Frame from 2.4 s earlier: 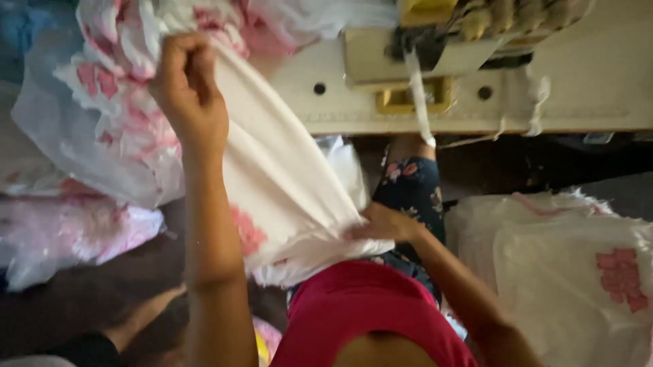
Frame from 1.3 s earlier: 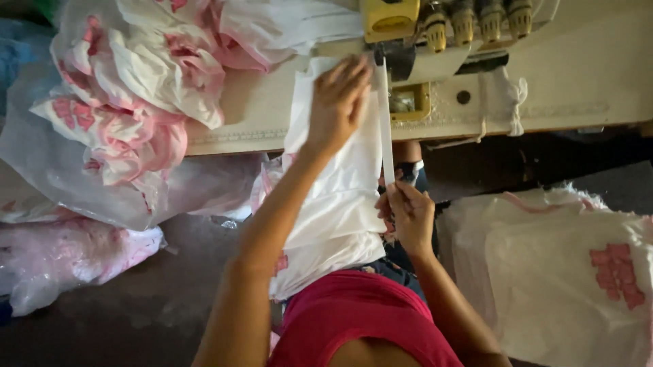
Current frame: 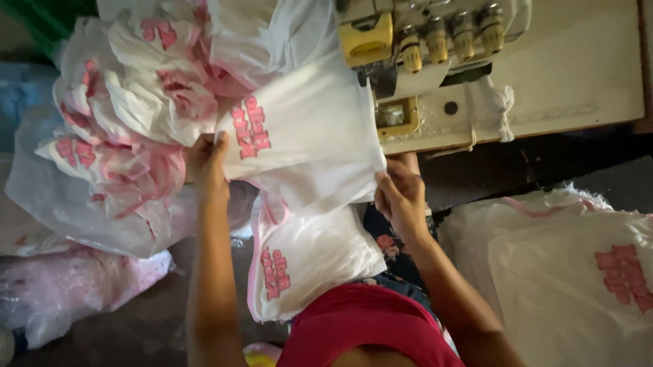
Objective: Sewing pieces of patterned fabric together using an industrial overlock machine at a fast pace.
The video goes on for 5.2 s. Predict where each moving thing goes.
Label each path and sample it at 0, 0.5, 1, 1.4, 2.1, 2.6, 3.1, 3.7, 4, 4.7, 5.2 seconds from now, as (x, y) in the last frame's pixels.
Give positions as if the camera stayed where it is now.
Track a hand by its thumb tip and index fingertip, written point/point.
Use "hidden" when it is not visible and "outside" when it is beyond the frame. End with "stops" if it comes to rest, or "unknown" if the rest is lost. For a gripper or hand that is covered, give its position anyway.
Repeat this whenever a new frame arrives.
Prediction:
white fabric piece with pink print and trim: (304, 133) (306, 110) (311, 126) (303, 131) (265, 67) (257, 62) stops
white fabric piece with pink print and trim: (311, 255) (311, 255) (311, 255) (311, 255) (311, 255) (300, 237) (305, 243) (295, 177) (300, 191) (322, 160) (320, 162)
white elastic strip: (375, 138) (381, 161) (375, 148) (375, 141) (364, 135) (372, 132) (372, 132) (372, 132) (382, 120) (373, 167) (377, 165)
left hand: (227, 134)/(223, 143) (184, 140)/(179, 142) (269, 195)/(265, 207) (240, 176)/(241, 188) (210, 98)/(200, 77) (319, 173)/(314, 169) (308, 170)/(304, 173) (337, 73)/(337, 69) (351, 108)/(356, 100) (300, 133)/(306, 127) (263, 206)/(263, 211)
right hand: (380, 173)/(373, 163) (394, 228)/(386, 243) (374, 192)/(374, 204) (383, 192)/(374, 192) (378, 183)/(370, 181) (421, 239)/(435, 218) (334, 216)/(329, 204) (367, 249)/(373, 241) (388, 109)/(383, 115) (381, 242)/(374, 258) (385, 245)/(382, 253)

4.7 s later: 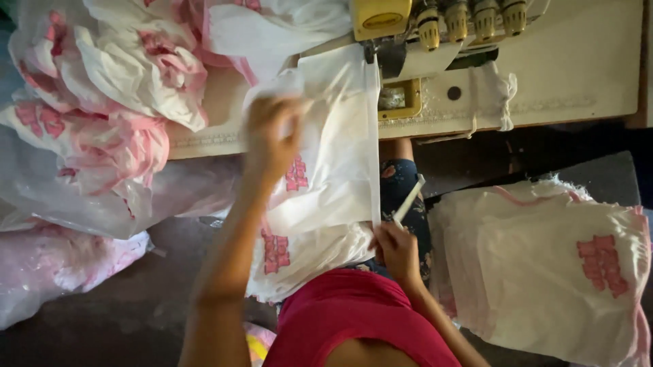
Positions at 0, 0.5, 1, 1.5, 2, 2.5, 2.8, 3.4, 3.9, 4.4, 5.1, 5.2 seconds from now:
white fabric piece with pink print and trim: (326, 143) (317, 146) (305, 123) (296, 82) (308, 100) (308, 99) (304, 97) (309, 107) (303, 93) (283, 41) (275, 89) (275, 89)
white elastic strip: (374, 153) (377, 151) (384, 134) (381, 119) (390, 121) (389, 105) (381, 142) (378, 143) (382, 118) (376, 104) (384, 113) (384, 113)
left hand: (300, 112)/(306, 106) (253, 188)/(253, 194) (215, 132)/(213, 143) (199, 108)/(176, 96) (301, 160)/(298, 170) (286, 164)/(273, 167) (285, 160)/(271, 164) (276, 171)/(268, 172) (243, 107)/(239, 120) (197, 15)/(192, 43) (265, 135)/(260, 130) (314, 174)/(315, 178)
right hand: (376, 229)/(368, 244) (379, 232)/(376, 240) (386, 186)/(381, 173) (382, 158)/(375, 154) (391, 160)/(386, 157) (395, 115)/(398, 108) (383, 194)/(377, 205) (374, 207)/(371, 219) (382, 165)/(378, 157) (379, 142)/(369, 144) (433, 228)/(430, 214) (417, 225)/(414, 213)

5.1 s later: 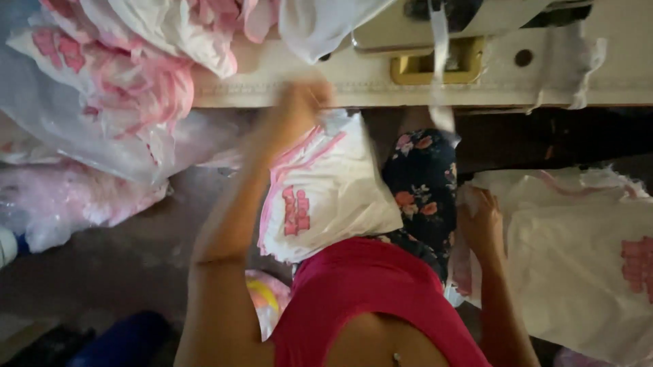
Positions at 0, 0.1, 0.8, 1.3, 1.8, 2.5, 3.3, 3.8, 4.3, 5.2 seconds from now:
white fabric piece with pink print and trim: (326, 189) (326, 189) (325, 195) (305, 172) (362, 137) (368, 140) (359, 102) (340, 67) (353, 40) (356, 57)
white elastic strip: (440, 71) (440, 71) (440, 71) (440, 71) (440, 71) (431, 105) (432, 125) (450, 91) (434, 116) (441, 84)
left hand: (296, 85)/(291, 79) (342, 134)/(343, 139) (326, 125)/(335, 123) (267, 111)/(274, 111) (392, 12)/(394, 18) (420, 48)/(429, 18) (275, 157)/(268, 161) (240, 77)/(226, 84) (230, 77)/(226, 83) (281, 103)/(274, 113)
right hand: (464, 205)/(464, 190) (448, 200)/(447, 187) (332, 172)/(361, 118) (342, 231)/(353, 203) (442, 132)/(455, 136) (423, 166)/(407, 173) (417, 206)/(409, 196) (431, 125)/(426, 111) (422, 206)/(414, 208) (425, 144)/(418, 143)

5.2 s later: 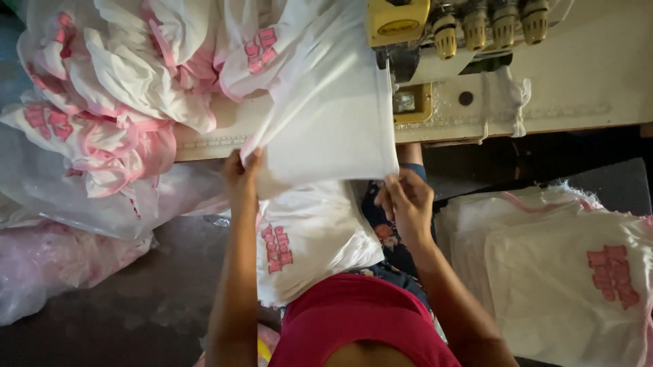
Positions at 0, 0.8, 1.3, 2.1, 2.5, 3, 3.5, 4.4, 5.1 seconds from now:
white fabric piece with pink print and trim: (321, 107) (316, 53) (315, 52) (312, 45) (312, 45) (312, 45) (312, 45) hidden hidden
white fabric piece with pink print and trim: (314, 234) (314, 234) (312, 231) (320, 167) (325, 181) (340, 161) (331, 147) (304, 113) (316, 99)
white elastic strip: (390, 127) (393, 133) (398, 124) (398, 124) (403, 93) (384, 149) (384, 149) (389, 116) (381, 118)
left hand: (257, 151)/(253, 160) (271, 51)/(289, 42) (327, 175)/(329, 174) (358, 68)/(356, 71) (364, 109)/(372, 95) (370, 94)/(371, 66) (281, 181)/(276, 180) (195, 79)/(188, 86) (285, 166)/(276, 164)
right hand: (389, 177)/(383, 177) (406, 202)/(400, 200) (438, 222)/(436, 211) (362, 232)/(365, 221) (416, 93)/(405, 97) (386, 211)/(374, 210) (377, 216)/(378, 231) (386, 142)/(379, 134) (370, 151)/(364, 157)

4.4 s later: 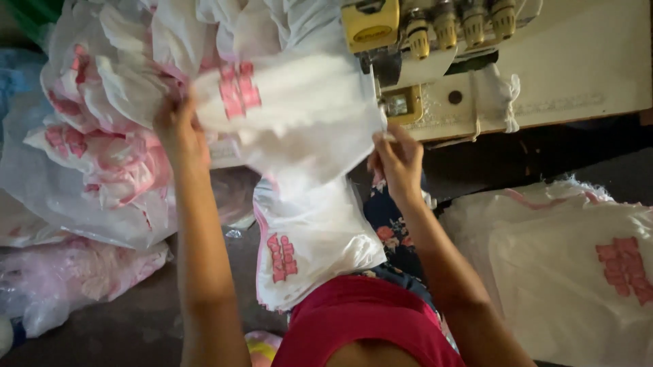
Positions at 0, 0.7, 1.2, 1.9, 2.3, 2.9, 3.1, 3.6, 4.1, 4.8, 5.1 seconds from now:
white fabric piece with pink print and trim: (296, 112) (315, 103) (310, 120) (270, 71) (260, 51) (257, 87) stops
white fabric piece with pink print and trim: (314, 243) (314, 243) (314, 243) (314, 243) (314, 243) (305, 226) (312, 228) (259, 175) (309, 179) (323, 143) (323, 147)
white elastic strip: (377, 110) (377, 117) (381, 132) (371, 109) (405, 137) (385, 117) (385, 117) (385, 117) (385, 98) (380, 157) (373, 141)
left hand: (195, 87)/(190, 94) (287, 170)/(279, 169) (253, 168)/(250, 175) (209, 69)/(183, 61) (193, 16)/(129, 10) (323, 174)/(320, 178) (326, 167)/(325, 166) (217, 85)/(226, 75) (350, 106)/(352, 95) (293, 153)/(283, 158) (278, 183)/(273, 191)
right hand: (377, 135)/(370, 128) (369, 151)/(363, 157) (384, 185)/(378, 182) (377, 143)/(370, 143) (443, 235)/(445, 227) (410, 220)/(409, 204) (390, 219)/(391, 209) (341, 259)/(341, 242) (399, 95)/(394, 105) (382, 233)/(380, 244) (370, 199)/(370, 201)

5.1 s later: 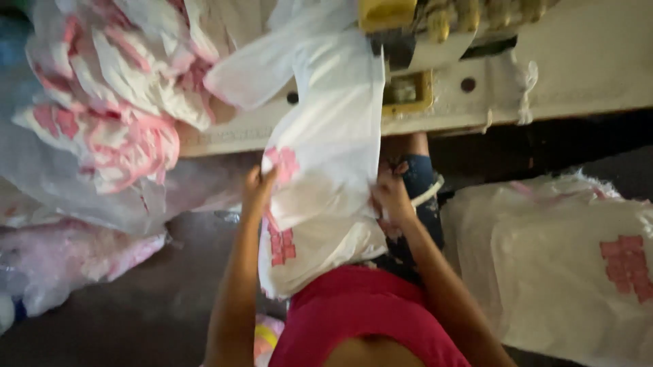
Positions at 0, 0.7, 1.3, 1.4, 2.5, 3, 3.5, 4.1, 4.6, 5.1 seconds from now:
white fabric piece with pink print and trim: (326, 133) (302, 102) (304, 77) (304, 77) (304, 77) (300, 85) (308, 83) (313, 107) (287, 73) (281, 21)
white elastic strip: (379, 127) (389, 117) (388, 148) (388, 151) (400, 134) (390, 113) (384, 123) (392, 131) (382, 81) (402, 129)
left hand: (278, 168)/(273, 175) (217, 128)/(208, 135) (218, 136)/(226, 139) (270, 157)/(265, 157) (423, 181)/(428, 170) (297, 150)/(276, 144) (278, 153)/(275, 157) (246, 162)/(245, 173) (204, 79)/(199, 80) (230, 44)/(238, 51)
right hand: (372, 188)/(372, 190) (386, 153)/(379, 146) (396, 213)/(390, 217) (392, 206)/(390, 209) (401, 213)/(387, 226) (385, 84)/(373, 89) (383, 179)/(385, 177) (392, 189)/(384, 188) (382, 104)/(374, 104) (418, 219)/(417, 229)

